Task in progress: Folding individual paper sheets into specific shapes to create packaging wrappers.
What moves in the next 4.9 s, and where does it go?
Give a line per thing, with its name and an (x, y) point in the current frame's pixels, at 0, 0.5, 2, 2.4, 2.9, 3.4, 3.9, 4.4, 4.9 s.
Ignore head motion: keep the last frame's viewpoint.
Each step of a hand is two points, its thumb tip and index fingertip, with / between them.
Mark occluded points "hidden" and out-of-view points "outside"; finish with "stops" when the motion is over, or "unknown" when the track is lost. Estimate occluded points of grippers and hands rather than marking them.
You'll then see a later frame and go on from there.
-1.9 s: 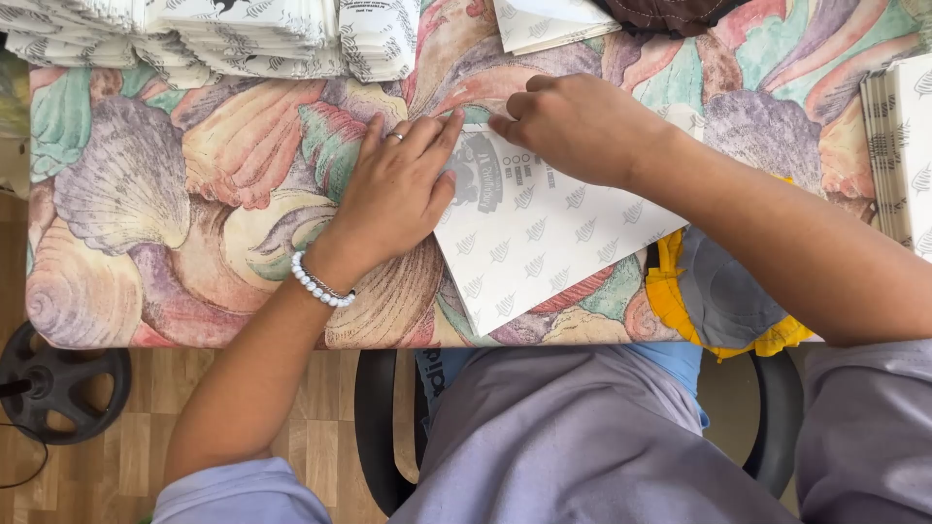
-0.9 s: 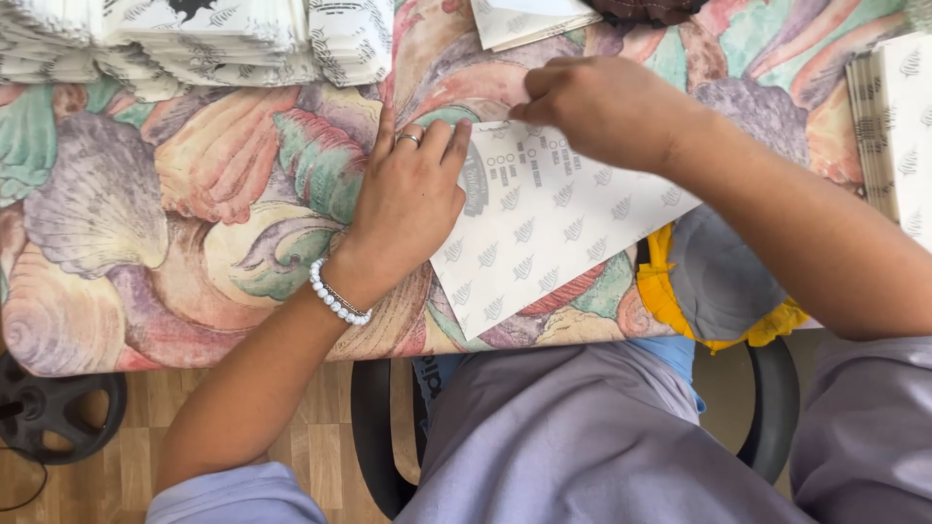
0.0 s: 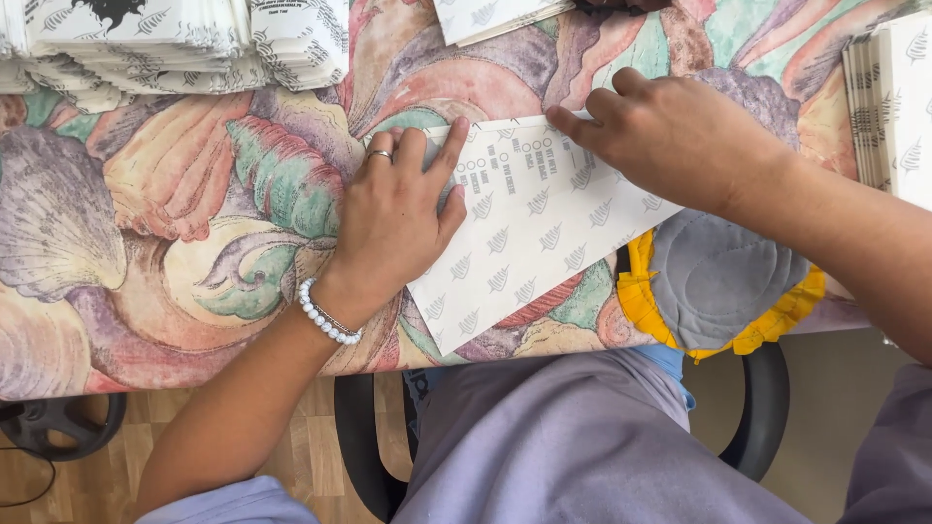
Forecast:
white leaf-printed wrapper sheet: (521, 215) (524, 213) (522, 219) (518, 227) (513, 212) (589, 104) (499, 72) (525, 164) (518, 161)
left hand: (460, 188)/(463, 121) (471, 185)/(477, 114) (462, 183)/(459, 124) (472, 181)/(477, 124) (516, 161)/(499, 116) (492, 98)/(481, 91) (448, 201)/(438, 127) (413, 157)/(399, 103) (382, 156)/(393, 142)
right hand: (623, 126)/(555, 107) (618, 120)/(532, 110) (570, 136)/(555, 124) (517, 142)/(513, 143) (646, 105)/(655, 133) (754, 56)/(725, 70) (579, 79)/outside (550, 103)/(526, 78) (478, 259)/(477, 248)

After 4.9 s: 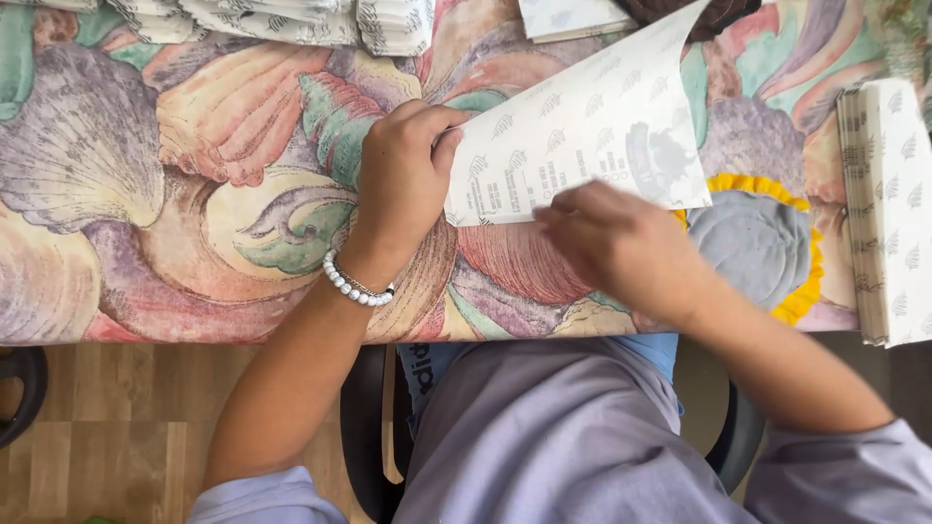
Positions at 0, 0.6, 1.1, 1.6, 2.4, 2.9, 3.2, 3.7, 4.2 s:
white leaf-printed wrapper sheet: (590, 146) (613, 170) (614, 169) (604, 172) (601, 178) (608, 173) (605, 173) (608, 165) (578, 175)
left hand: (453, 131)/(467, 118) (482, 224)/(486, 211) (477, 225)/(485, 220) (478, 231)/(492, 222) (476, 238)/(490, 226) (460, 224)/(487, 214) (469, 223)/(483, 219) (467, 230)/(481, 223) (460, 228)/(488, 216)
right hand: (542, 232)/(540, 223) (551, 255)/(541, 235) (538, 221)/(528, 221) (555, 219)/(546, 223) (625, 215)/(618, 222) (648, 212)/(620, 211) (644, 220)/(638, 204) (573, 205)/(542, 181) (636, 137)/(610, 130)

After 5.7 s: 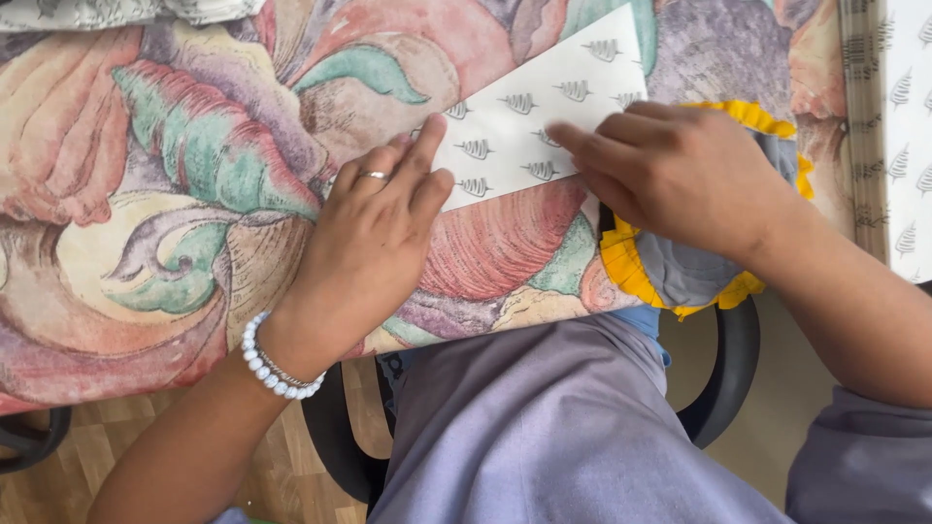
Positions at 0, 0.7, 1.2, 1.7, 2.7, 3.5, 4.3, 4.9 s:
white leaf-printed wrapper sheet: (524, 128) (523, 120) (521, 125) (483, 149) outside outside stops
left hand: (415, 208)/(439, 185) (393, 208)/(482, 172) (406, 213)/(478, 174) (398, 202)/(417, 110) outside outside outside outside
right hand: (583, 161)/(556, 130) (667, 13)/(640, 10) (598, 172)/(573, 167) (446, 118)/(461, 98) outside outside outside outside

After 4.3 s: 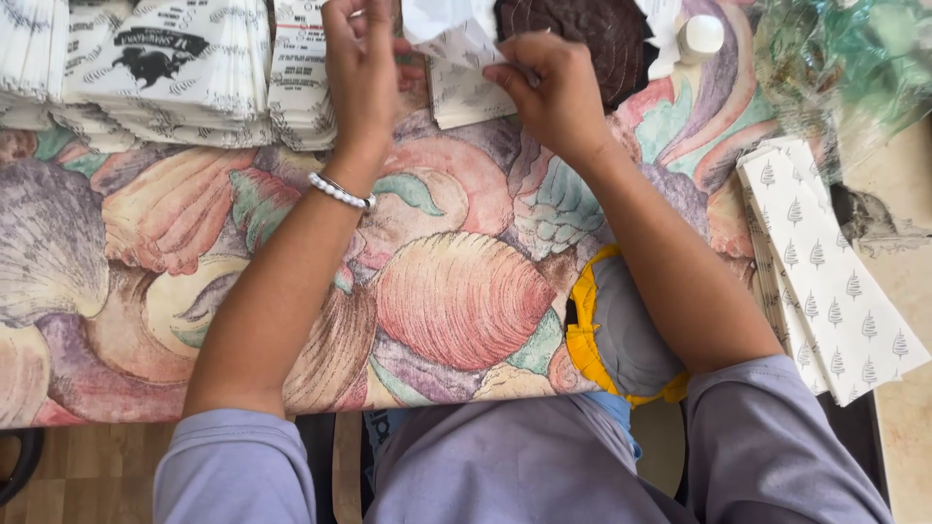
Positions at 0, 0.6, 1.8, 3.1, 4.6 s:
white leaf-printed wrapper sheet: (459, 29) (441, 78) (434, 120) (451, 125) (455, 116)
left hand: outside/(377, 4) (383, 38)/(384, 21) (297, 132)/(309, 123) (318, 145)/(322, 133) (337, 147)/(340, 132)
right hand: (484, 66)/(511, 81) (507, 52)/(512, 22) (545, 135)/(563, 109) (567, 142)/(591, 77) (558, 141)/(582, 111)

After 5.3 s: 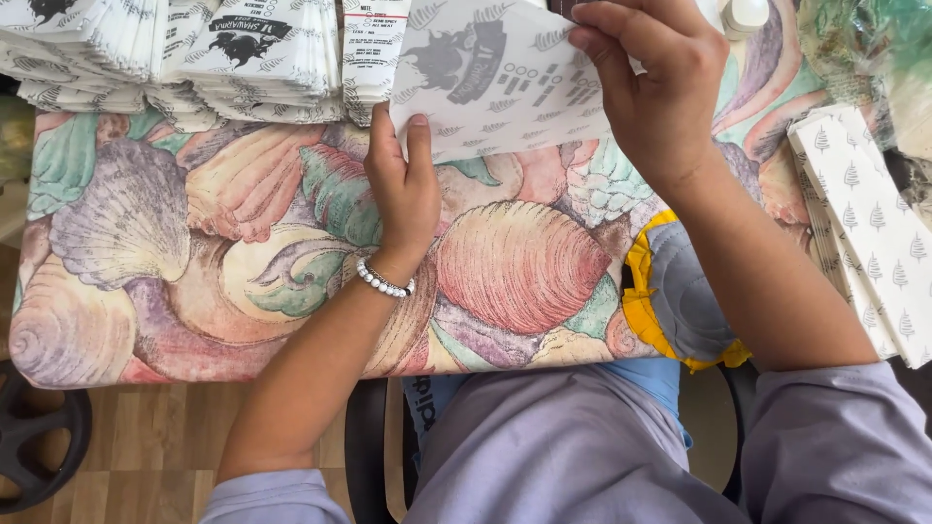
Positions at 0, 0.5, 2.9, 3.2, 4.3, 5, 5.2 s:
white leaf-printed wrapper sheet: (510, 80) (515, 87) (509, 80) (527, 132) (523, 239) stops
left hand: (418, 118)/(413, 91) (409, 119)/(409, 100) (420, 117)/(415, 104) (439, 190)/(427, 203) (433, 161)/(431, 166) stops
right hand: (580, 18)/(579, 12) (558, 75)/outside unknown

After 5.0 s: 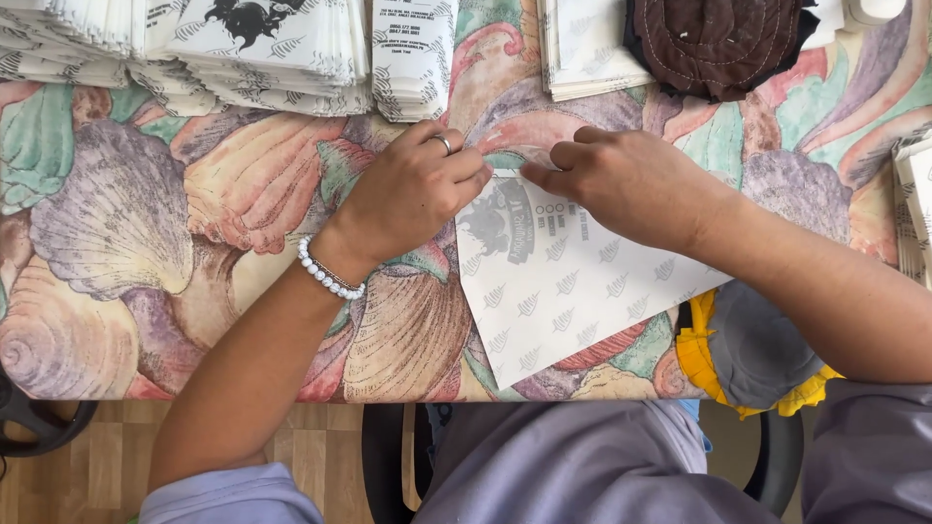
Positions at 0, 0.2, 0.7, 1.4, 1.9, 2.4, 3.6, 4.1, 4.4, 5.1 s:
white leaf-printed wrapper sheet: (575, 269) (575, 269) (575, 272) (592, 263) (588, 266) (591, 268) (582, 273) (581, 263) (579, 269) (586, 254)
left hand: (480, 172)/(478, 177) (480, 172)/(476, 179) (498, 194)/(512, 170) (502, 213)/(529, 169) (502, 218)/(544, 173) (505, 211)/(558, 173) (521, 212)/(558, 174) (516, 203)/(550, 174) (519, 205)/(552, 168) (580, 193)/(586, 174)
right hand: (567, 177)/(541, 178) (565, 175)/(537, 177) (575, 178)/(533, 175) (708, 174)/(636, 162) (680, 185)/(607, 168) (675, 182)/(585, 165) (607, 186)/(591, 180) (702, 188)/(690, 192) (597, 192)/(587, 187) (745, 166)/(744, 145)

